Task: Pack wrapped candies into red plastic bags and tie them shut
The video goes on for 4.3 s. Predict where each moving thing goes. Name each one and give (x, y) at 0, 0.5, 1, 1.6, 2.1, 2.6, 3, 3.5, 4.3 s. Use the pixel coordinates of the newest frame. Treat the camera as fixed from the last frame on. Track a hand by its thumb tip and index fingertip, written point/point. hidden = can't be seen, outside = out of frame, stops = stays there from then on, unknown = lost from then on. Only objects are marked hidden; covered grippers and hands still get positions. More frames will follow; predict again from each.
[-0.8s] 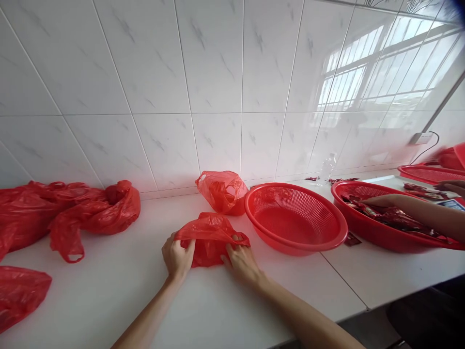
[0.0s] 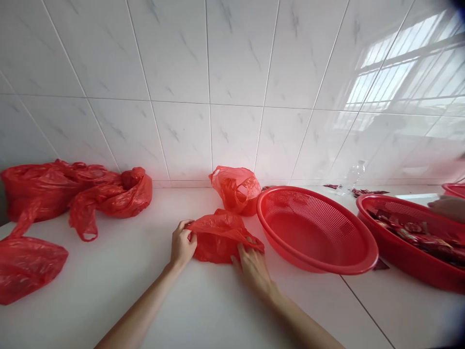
red plastic bag: (220, 238) (221, 238) (222, 239) (223, 242) (224, 243) (220, 233) (215, 238) (220, 252) (223, 254)
left hand: (193, 232)/(199, 230) (199, 233)/(202, 227) (207, 235)/(206, 226) (207, 235)/(208, 223) unknown
right hand: (238, 255)/(236, 250) (237, 260)/(235, 252) (236, 260)/(233, 249) (236, 260)/(235, 236) (241, 260)/(240, 235) (237, 253)/(241, 234) (237, 260)/(240, 234) (237, 270)/(229, 272) (245, 268)/(239, 274)

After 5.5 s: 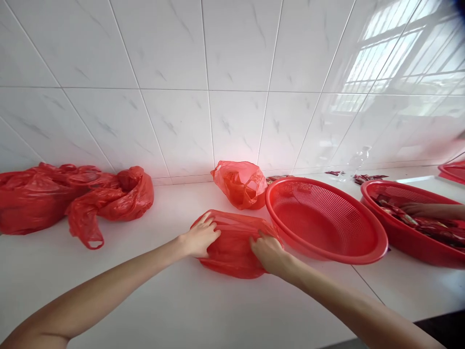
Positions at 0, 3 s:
right hand: (263, 258)/(258, 252) (333, 245)/(323, 253)

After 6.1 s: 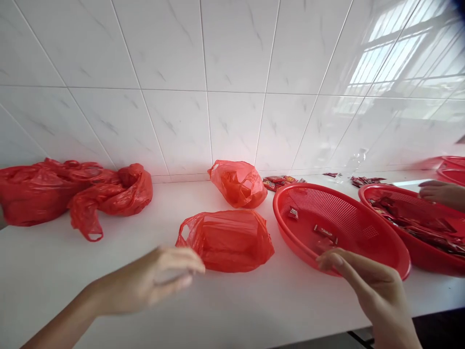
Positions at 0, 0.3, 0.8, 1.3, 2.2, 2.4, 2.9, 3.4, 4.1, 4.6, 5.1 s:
red plastic bag: (228, 240) (230, 240) (241, 237) (242, 239) (243, 240) (243, 240) (246, 245) (246, 245) (246, 245) (247, 248) (248, 256)
handful of red wrapped candies: (320, 233) (320, 233) (320, 233) (297, 216) (294, 209) (294, 199) (286, 208) (282, 211) (281, 213) (284, 194) (232, 213)
left hand: (189, 286)/(199, 278) (202, 242)/(208, 230) (214, 225)/(219, 216) (212, 223)/(219, 214) (214, 224)/(220, 216) (214, 224)/(220, 215) (217, 227)/(223, 218) (217, 228)/(222, 219) (216, 230)/(222, 219) (217, 230)/(222, 220) (214, 233)/(226, 218)
right hand: (327, 261)/(325, 266) (329, 236)/(327, 235) unknown

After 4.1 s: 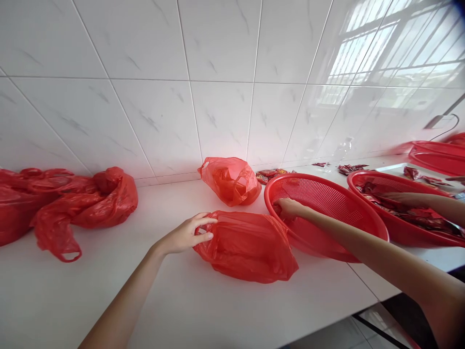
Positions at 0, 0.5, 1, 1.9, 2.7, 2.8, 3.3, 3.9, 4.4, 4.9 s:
red plastic bag: (246, 246) (247, 249) (249, 257) (233, 242) (229, 244) stops
handful of red wrapped candies: (281, 210) (289, 192) (240, 230) (224, 246) (222, 231) (221, 226) (222, 217) (223, 237) stops
left hand: (214, 234)/(219, 221) (214, 234)/(218, 221) (211, 237)/(223, 220) (199, 231)/(208, 211) (231, 216)/(236, 209) (229, 214)/(236, 209) (234, 226)/(239, 215) (207, 252)/(208, 247) (227, 250)/(228, 234) (216, 247)/(219, 244)
right hand: (274, 214)/(275, 211) (282, 203)/(284, 197) (239, 236)/(243, 225) (232, 230)/(244, 220) (234, 209)/(235, 214) (239, 204)/(235, 215) (244, 208)/(239, 220) (238, 227)/(231, 223) (239, 235)/(227, 229) (234, 242)/(224, 238)

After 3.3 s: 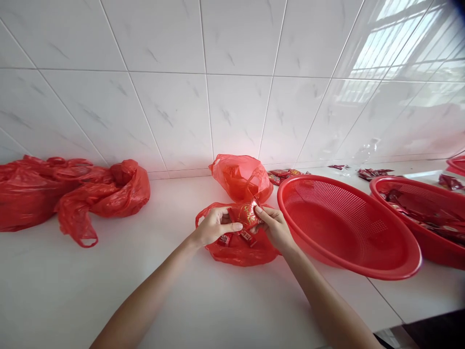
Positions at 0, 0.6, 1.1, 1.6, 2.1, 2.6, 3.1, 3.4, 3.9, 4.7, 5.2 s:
red plastic bag: (240, 246) (240, 246) (240, 242) (238, 243) (235, 239) (235, 237) (239, 237) (241, 237) (230, 229) (214, 223) (211, 223)
handful of red wrapped candies: (246, 222) (237, 239) (239, 238) (235, 238) (236, 235) (239, 233) (242, 231) (243, 228) (227, 225) (208, 221) hidden
left hand: (246, 227)/(250, 215) (216, 250)/(217, 245) (235, 250)/(236, 233) (225, 246)/(227, 242) (224, 235)/(223, 233) (229, 236)/(224, 232) (248, 250)/(248, 249) (245, 250)/(246, 252) (220, 230)/(222, 208) (183, 196)/(181, 180) (178, 183)/(172, 165)
right hand: (257, 209)/(250, 220) (248, 227)/(241, 222) (248, 236)/(236, 228) (243, 242)/(232, 237) (254, 231)/(240, 221) (254, 229)/(248, 226) (251, 225)/(245, 222) (253, 222)/(245, 218) (250, 230)/(240, 226) (257, 211)/(251, 191) (266, 165)/(267, 150)

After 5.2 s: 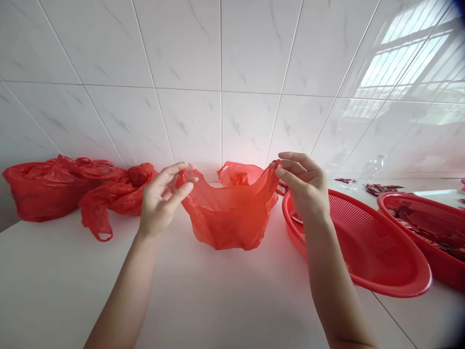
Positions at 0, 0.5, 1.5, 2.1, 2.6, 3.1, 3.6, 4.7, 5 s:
red plastic bag: (229, 215) (238, 224) (225, 208) (219, 207) (232, 222) (237, 231) (236, 231) (234, 219) (234, 219)
left hand: (196, 185)/(191, 169) (241, 178)/(237, 162) (200, 174)/(201, 174) (199, 169)/(196, 171) (234, 188)/(237, 189) (235, 182)/(229, 191) (238, 188)/(228, 193) (238, 184)/(239, 198) (227, 191)/(231, 190)
right hand: (274, 173)/(274, 160) (246, 183)/(249, 158) (250, 178)/(248, 180) (258, 173)/(256, 179) (236, 189)/(234, 191) (236, 209)/(234, 205) (242, 203)/(238, 194) (242, 194)/(238, 190) (243, 199)/(241, 200)

